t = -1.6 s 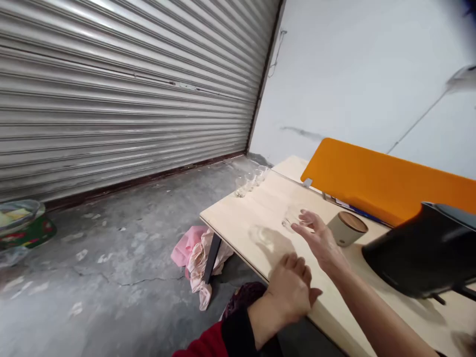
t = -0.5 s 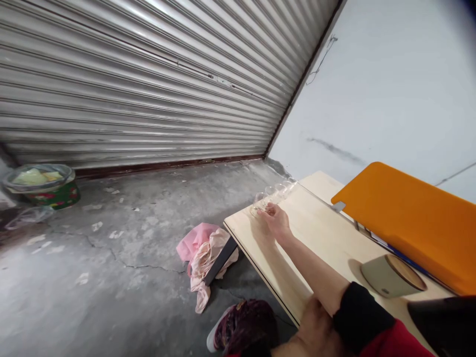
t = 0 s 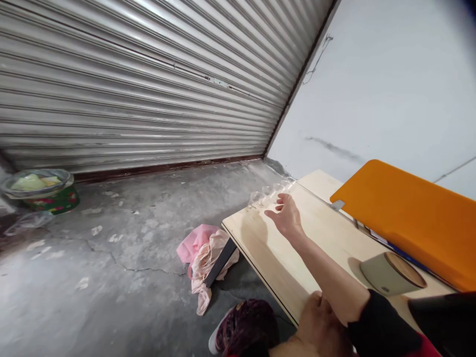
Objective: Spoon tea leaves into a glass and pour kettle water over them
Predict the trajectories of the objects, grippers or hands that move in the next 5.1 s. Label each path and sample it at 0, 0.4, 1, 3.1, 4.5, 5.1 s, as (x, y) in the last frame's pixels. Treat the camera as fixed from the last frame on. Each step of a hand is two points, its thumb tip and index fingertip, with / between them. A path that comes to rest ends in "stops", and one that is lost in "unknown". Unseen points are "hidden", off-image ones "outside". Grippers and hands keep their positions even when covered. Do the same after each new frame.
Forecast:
left hand: (359, 346)/(366, 315) (359, 354)/(341, 317) (253, 220)/(244, 201) unknown
right hand: (265, 210)/(276, 196) (293, 203)/(292, 194) (283, 204)/(277, 196) outside unknown

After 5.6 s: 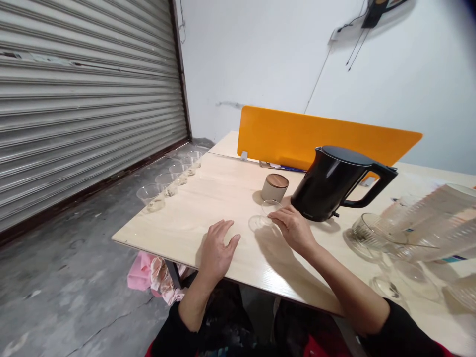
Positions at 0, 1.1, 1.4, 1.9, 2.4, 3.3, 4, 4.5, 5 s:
beige ceramic tea canister: (274, 189) (272, 184) (284, 179) (267, 252) (267, 251) (272, 252) stops
round wooden lid: (277, 180) (276, 173) (296, 165) (275, 244) (274, 244) (314, 254) stops
long-handled brown spoon: hidden hidden hidden (410, 245) (410, 245) (410, 245) (389, 243) (369, 241) (305, 250)
left hand: (236, 233)/(235, 222) (242, 237)/(239, 222) (241, 236)/(235, 218) (284, 279)/(264, 227) (285, 267)/(266, 226) (282, 269)/(262, 231) (284, 271)/(263, 230) stops
right hand: (273, 217)/(266, 218) (267, 178)/(277, 168) (281, 173)/(292, 152) (266, 256)/(268, 224) (265, 249)/(267, 224) (356, 255)/(367, 239) unknown

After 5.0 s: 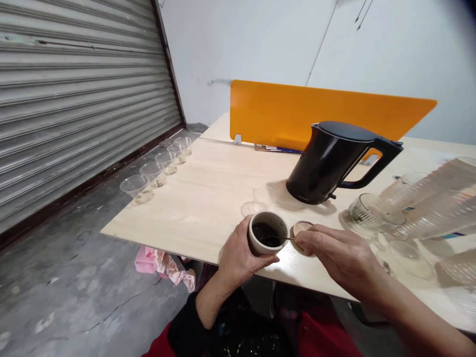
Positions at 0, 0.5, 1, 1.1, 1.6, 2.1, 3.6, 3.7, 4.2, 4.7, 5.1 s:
beige ceramic tea canister: (267, 236) (267, 235) (268, 236) (268, 236) (268, 237) (266, 237) (266, 238) (262, 240) (262, 240) (292, 181) (265, 169)
round wooden lid: (302, 234) (302, 234) (302, 234) (302, 234) (302, 234) (302, 234) (290, 228) (274, 232) (266, 233) (311, 165) (268, 157)
long-handled brown spoon: (292, 238) (302, 218) (307, 204) (310, 200) (290, 187) (426, 206) (396, 227) (396, 227) (396, 227) hidden hidden
right hand: (311, 241)/(298, 246) (331, 211)/(324, 212) (341, 196)/(334, 198) (343, 191)/(337, 194) (307, 185)/(301, 185) outside/(464, 214) (282, 240)/(281, 206) (267, 245)/(264, 209) (257, 251)/(252, 214) (300, 174)/(302, 145) (261, 166)/(262, 153)

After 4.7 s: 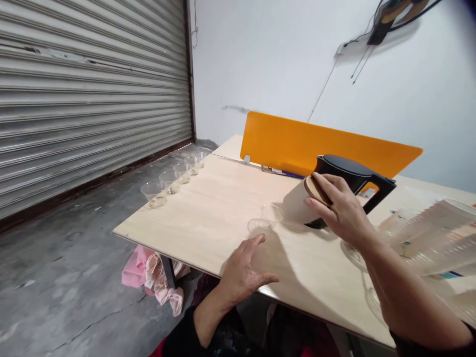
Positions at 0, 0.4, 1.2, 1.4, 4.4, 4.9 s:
beige ceramic tea canister: (301, 203) (272, 190) (271, 194) stops
round wooden lid: (318, 191) (276, 179) (275, 185) stops
black electric kettle: (341, 181) (341, 181) (341, 181) (341, 181) (379, 303) (355, 278)
left hand: (281, 278)/(266, 235) (280, 276)/(267, 237) (264, 247)/(253, 222) (265, 239)/(257, 217) (346, 300)/(329, 259) (327, 273)/(322, 257)
right hand: (308, 198)/(310, 173) (269, 186)/(270, 175) (291, 194)/(284, 192) (286, 204)/(275, 210) unknown

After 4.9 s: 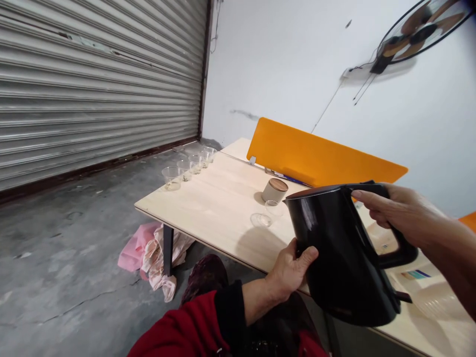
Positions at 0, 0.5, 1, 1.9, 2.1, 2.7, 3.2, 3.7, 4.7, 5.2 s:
black electric kettle: (339, 253) (336, 246) (335, 245) (336, 247) (335, 247) (336, 242) (334, 221) (323, 199) (318, 196) (321, 194)
left hand: (318, 247)/(315, 242) (310, 240)/(312, 239) (308, 239)/(312, 241) (309, 240)/(312, 240) (308, 241)/(312, 240) (316, 238)/(310, 230) (314, 231)/(302, 213) (278, 235)/(278, 225) (263, 226)/(264, 220) (263, 214)/(259, 202)
right hand: (349, 192)/(372, 205) (332, 185)/(352, 192) (329, 187)/(347, 192) stops

